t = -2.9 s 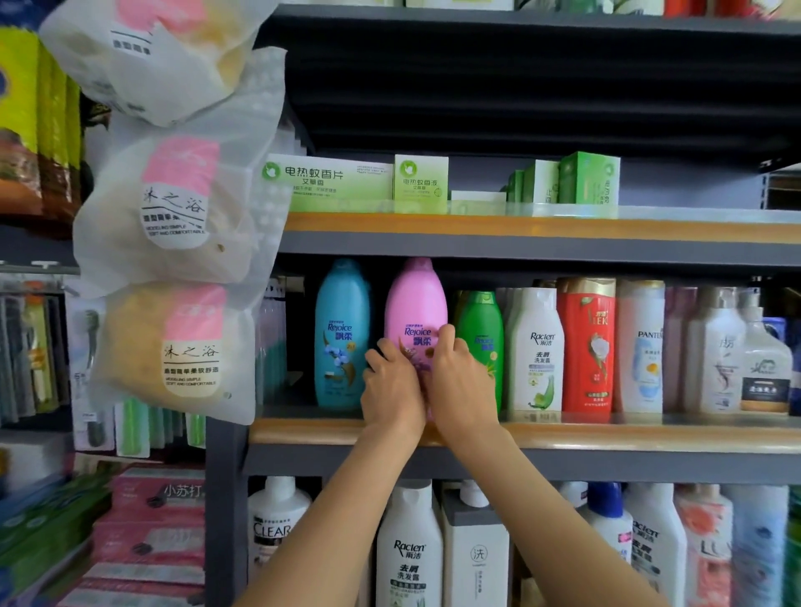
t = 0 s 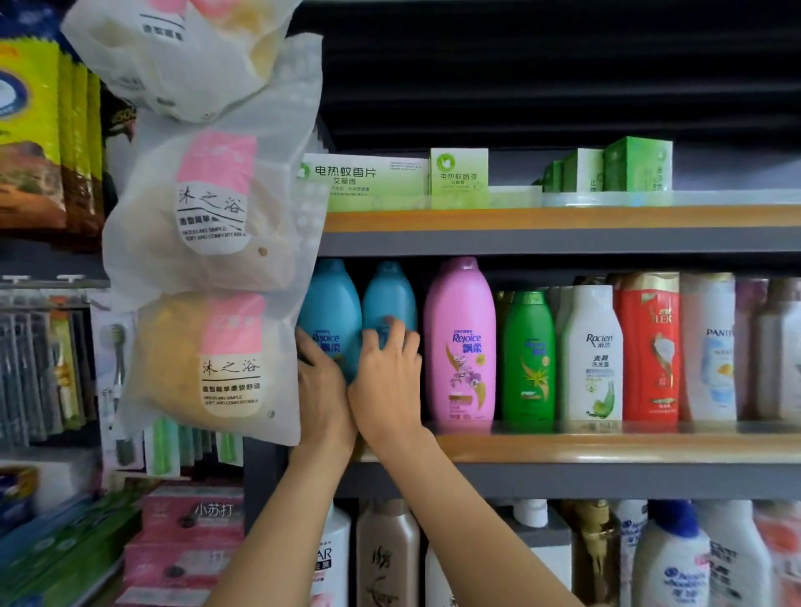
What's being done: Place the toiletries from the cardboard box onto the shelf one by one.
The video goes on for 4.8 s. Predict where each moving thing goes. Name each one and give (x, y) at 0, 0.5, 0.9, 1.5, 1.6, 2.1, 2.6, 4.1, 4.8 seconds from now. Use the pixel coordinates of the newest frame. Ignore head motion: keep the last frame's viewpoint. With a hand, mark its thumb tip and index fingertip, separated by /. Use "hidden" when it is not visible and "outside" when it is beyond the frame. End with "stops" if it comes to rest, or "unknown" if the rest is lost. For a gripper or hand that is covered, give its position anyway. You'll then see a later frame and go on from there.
blue Rejoice shampoo bottle: (328, 338) (380, 340) (383, 340) stops
blue Rejoice shampoo bottle: (389, 333) (410, 323) hidden hidden hidden hidden hidden hidden hidden
beige bottle with brown cap: (781, 350) (781, 350) (781, 350) (781, 350) (781, 350) (781, 350) (781, 350) (778, 346) outside
white Pantene bottle with blue label: (710, 348) (710, 348) (710, 348) (710, 348) (710, 348) (710, 348) (710, 348) (691, 347) (697, 347)
left hand: (336, 364)/(294, 325) (373, 369)/(333, 334) (381, 396)/(352, 350) (426, 410)/(426, 384) (425, 418)/(420, 398) (429, 411)/(413, 404) (653, 404)/(635, 376) (773, 408)/(744, 387) (724, 372)/(686, 334)
right hand: (356, 385)/(364, 357) (396, 364)/(412, 317) (403, 424)/(391, 396) (508, 411)/(496, 374) (515, 435)/(500, 403) (492, 464)/(476, 430) (712, 378)/(717, 339) (754, 375)/(793, 356) (793, 361)/outside

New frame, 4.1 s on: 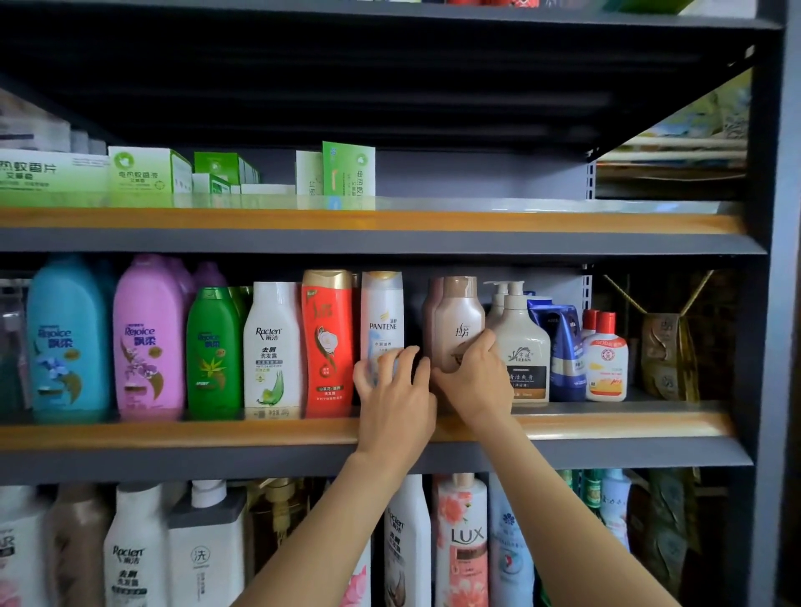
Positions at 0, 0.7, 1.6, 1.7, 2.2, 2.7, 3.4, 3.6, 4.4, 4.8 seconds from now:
white Pantene bottle with blue label: (382, 339) (383, 339) (388, 340) (389, 340) (395, 342) (396, 341) (376, 342) (374, 342) (365, 341) (359, 341)
left hand: (418, 394)/(419, 375) (379, 362)/(360, 327) (383, 380)/(355, 328) (381, 381)/(357, 333) (387, 379)/(360, 332) (392, 380)/(382, 352) (389, 363)/(356, 349) (384, 363)/(353, 349) (378, 359)/(334, 334) (376, 359)/(332, 332)
right hand: (428, 364)/(469, 347) (438, 352)/(462, 320) (392, 379)/(398, 349) (394, 380)/(399, 351) (374, 375)/(393, 346) (377, 372)/(371, 360) (395, 366)/(370, 357) (375, 377)/(373, 385) (387, 379)/(391, 371) (389, 378)/(401, 366)

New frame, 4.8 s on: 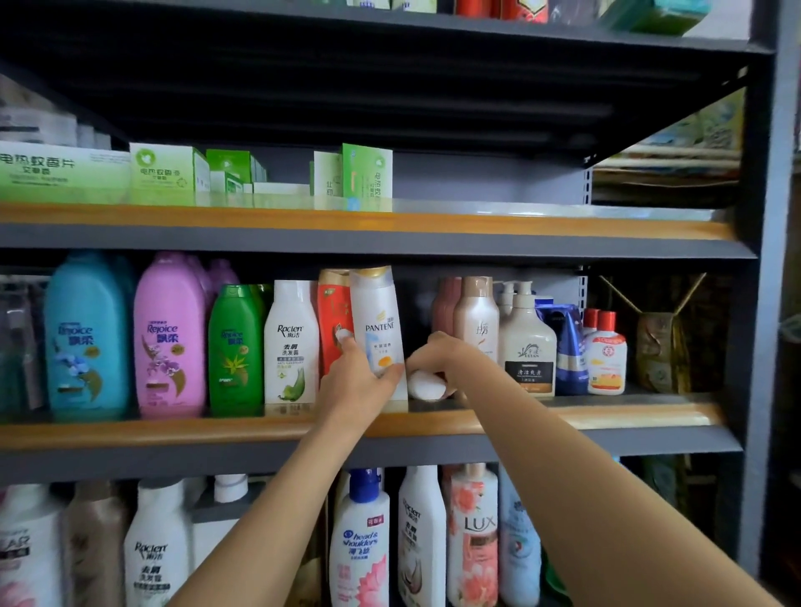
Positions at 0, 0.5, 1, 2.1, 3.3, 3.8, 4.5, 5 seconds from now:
white Pantene bottle with yellow label: (427, 384) (452, 388) (463, 375) (410, 323) (411, 338) stops
red bottle with gold cap: (335, 337) (335, 337) (335, 337) (335, 337) (346, 337) (348, 336) (354, 340) (355, 341)
left hand: (398, 356)/(352, 329) (405, 362)/(376, 355) (411, 367)/(373, 358) (403, 345)/(407, 345) (355, 354)/(352, 331) (336, 376)/(316, 345) (330, 371)/(328, 367) (332, 367)/(324, 348)
right hand: (408, 374)/(418, 362) (443, 378)/(459, 365) (449, 376)/(470, 377) (415, 376)/(444, 343) (385, 374)/(428, 351) (384, 371)/(432, 341) (366, 374)/(365, 366) (374, 364)/(374, 355)

